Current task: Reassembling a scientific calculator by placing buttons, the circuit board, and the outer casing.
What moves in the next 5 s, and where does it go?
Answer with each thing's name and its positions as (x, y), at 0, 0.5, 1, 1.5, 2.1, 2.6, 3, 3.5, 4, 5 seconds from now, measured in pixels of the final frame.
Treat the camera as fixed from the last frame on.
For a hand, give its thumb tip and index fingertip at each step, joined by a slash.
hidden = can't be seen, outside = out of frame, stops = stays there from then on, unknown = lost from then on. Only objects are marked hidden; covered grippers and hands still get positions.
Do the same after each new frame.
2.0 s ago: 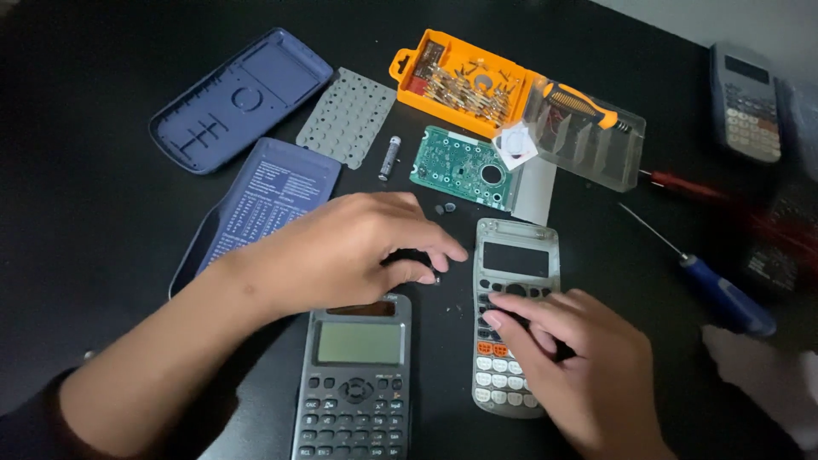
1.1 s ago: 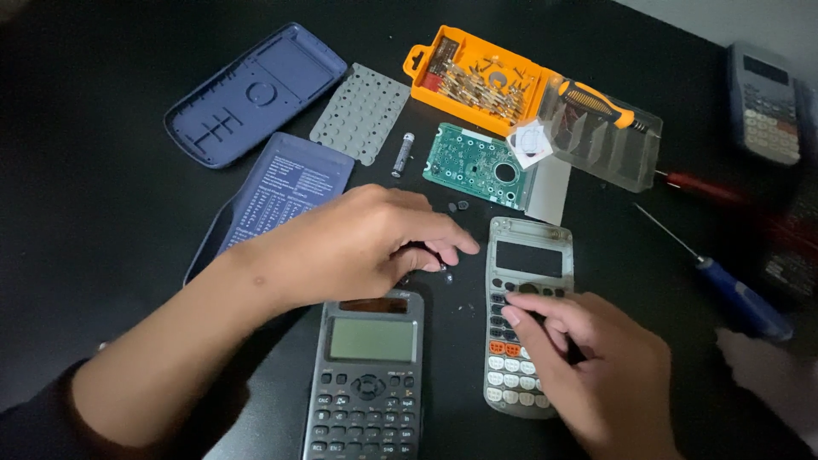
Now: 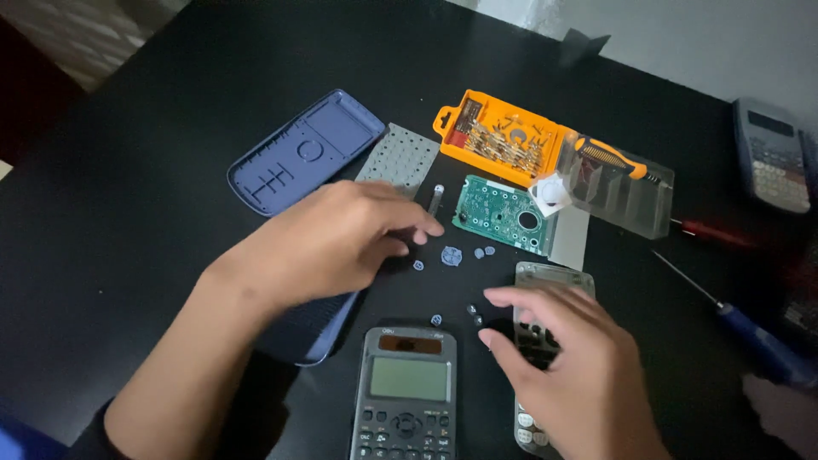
small black key: (478, 321) (478, 321) (552, 333) (618, 344) (600, 358) (573, 361) (578, 361) (582, 361) (577, 363) hidden
left hand: (399, 254)/(435, 236) (417, 272)/(456, 263) (470, 328)/(501, 303) (484, 313)/(512, 292) (479, 312)/(506, 298) (470, 302)/(500, 300) (474, 302)/(500, 300) (469, 295)/(501, 298) (472, 301)/(501, 297) (462, 301)/(494, 293)
right hand: (488, 345)/(487, 291) (489, 338)/(481, 297) (500, 344)/(511, 306) (626, 354)/(630, 324) (617, 369)/(612, 347) (585, 366)/(582, 349) (600, 359)/(598, 343) (584, 372)/(582, 347) (575, 388)/(567, 358) (594, 367)/(581, 354)

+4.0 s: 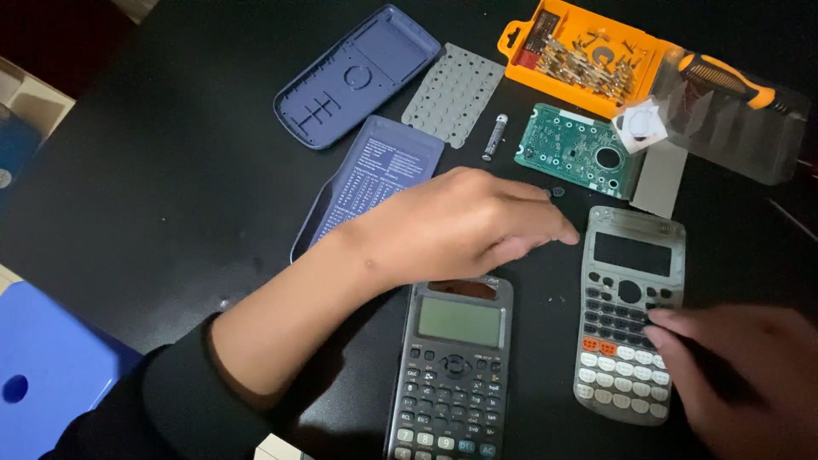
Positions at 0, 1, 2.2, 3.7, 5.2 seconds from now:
left hand: (532, 242)/(568, 238) (521, 241)/(560, 233) (453, 162)/(482, 136) (681, 335)/(746, 320) (567, 200)/(592, 177)
right hand: (641, 345)/(636, 314) (673, 323)/(659, 308) (640, 372)/(628, 321) (684, 348)/(696, 321) (642, 307)/(645, 262)

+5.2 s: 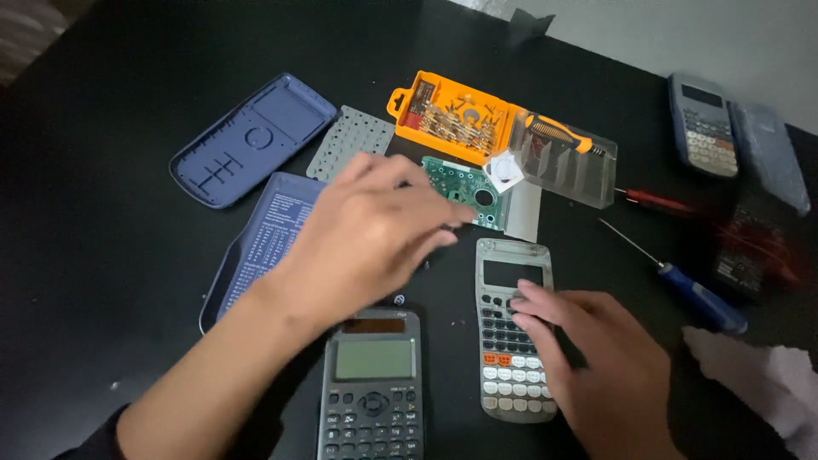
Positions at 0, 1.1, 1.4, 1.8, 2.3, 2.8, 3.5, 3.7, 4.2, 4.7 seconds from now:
small black key: (427, 264) (427, 264) (463, 287) (528, 327) (532, 335) (552, 341) (556, 339) (592, 309) (551, 311) (537, 305)
left hand: (451, 238)/(466, 217) (399, 239)/(441, 226) (417, 265)/(443, 259) (512, 332)/(519, 321) (518, 339)/(519, 322) (519, 319)/(528, 302) (508, 310)/(517, 306) (501, 295)/(507, 294) (496, 280)/(498, 269) (490, 266)/(494, 267)
right hand: (524, 320)/(519, 281) (508, 337)/(506, 298) (542, 310)/(539, 293) (537, 329)/(555, 295) (538, 340)/(557, 314) (539, 344)/(569, 330) (552, 351)/(571, 323) (591, 321)/(615, 292) (556, 319)/(559, 300) (542, 321)/(540, 291)

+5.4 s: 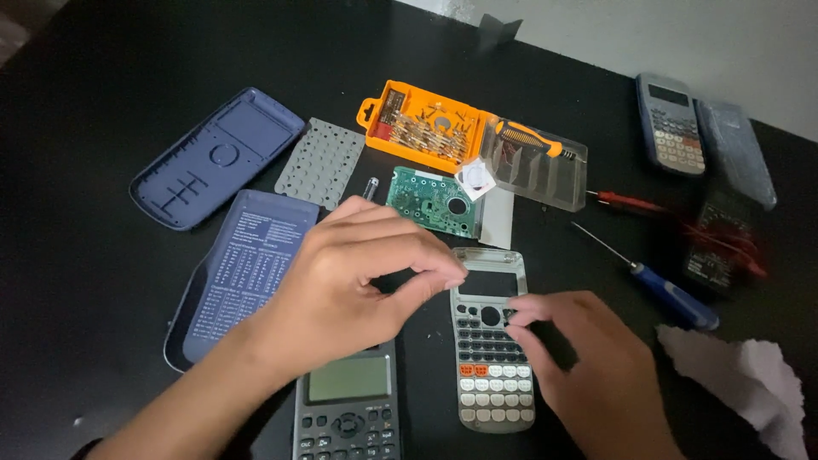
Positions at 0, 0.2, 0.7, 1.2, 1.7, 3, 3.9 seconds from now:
small black key: (509, 317) (512, 315) (508, 312) (509, 306) (521, 301) (522, 328) (525, 318)
left hand: (461, 284)/(461, 282) (461, 284)/(461, 283) (459, 285)/(462, 282) (459, 283)/(462, 286) (459, 286)/(462, 285) (458, 286)/(470, 281) (411, 250)/(429, 242)
right hand: (522, 336)/(513, 308) (525, 333)/(518, 310) (517, 328)/(514, 301) (517, 322)/(510, 291) (526, 315)/(532, 289) (529, 335)/(531, 294) (532, 316)/(536, 291)

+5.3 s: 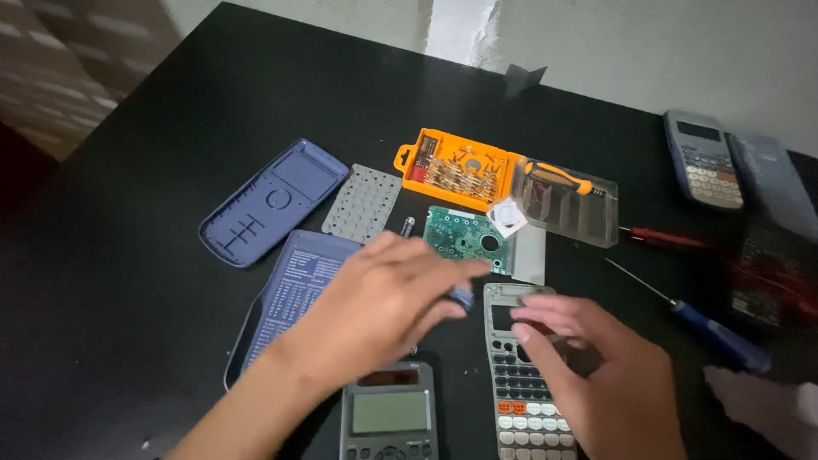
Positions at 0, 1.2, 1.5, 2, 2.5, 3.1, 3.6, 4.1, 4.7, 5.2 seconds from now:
round blue navigation button: (461, 296) (506, 344) (509, 351) (526, 335) (540, 323) (523, 354) stops
small blue oval button: (414, 347) (414, 347) (414, 347) (414, 347) (414, 347) (414, 347) (414, 347) (414, 347) (399, 346) (457, 326)
small blue oval button: hidden hidden hidden hidden hidden hidden hidden hidden (384, 298) (402, 302)
left hand: (467, 316)/(487, 271) (500, 355)/(523, 322) (501, 352)/(528, 325) (503, 356)/(524, 336) (447, 283)/(457, 253) (447, 287)/(454, 261) (445, 286)/(453, 259) (397, 296)/(418, 280) (367, 303)/(403, 287) (389, 300)/(418, 279)
right hand: (462, 449)/(447, 353) (478, 387)/(482, 329) (484, 372)/(490, 320) (495, 351)/(499, 307) (543, 345)/(543, 311) (529, 373)/(520, 331) (535, 362)/(526, 330) (531, 353)/(529, 325) (433, 350)/(409, 344) (471, 334)/(462, 322)

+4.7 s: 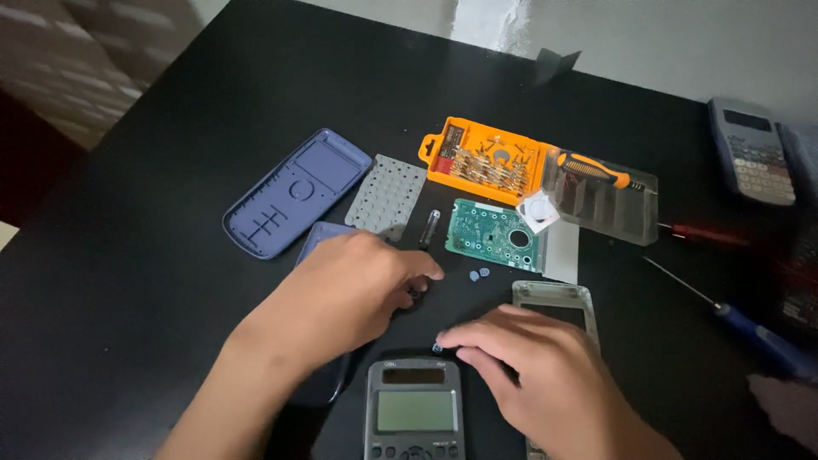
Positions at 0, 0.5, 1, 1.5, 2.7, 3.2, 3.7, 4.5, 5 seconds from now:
small blue oval button: (437, 346) (495, 327) (595, 345) (586, 345) (585, 348) hidden hidden hidden hidden
small blue oval button: (413, 293) (431, 297) (450, 302) hidden (450, 300) (559, 387) (566, 399) (591, 365) (602, 349)
left hand: (395, 298)/(432, 281) (418, 295)/(448, 274) (427, 313)/(476, 296) (414, 305)/(477, 296) (424, 308)/(478, 297) (570, 394)/(606, 338) (567, 396)/(607, 342) (585, 455)/(612, 383) (529, 323)/(545, 292)
right hand: (465, 348)/(440, 341) (503, 332)/(494, 319) (604, 359)/(587, 338) (602, 356)/(577, 335) (598, 366)/(581, 340) (560, 387)/(561, 340) (558, 397)/(557, 359) (557, 404)/(570, 365) (615, 363)/(604, 334)

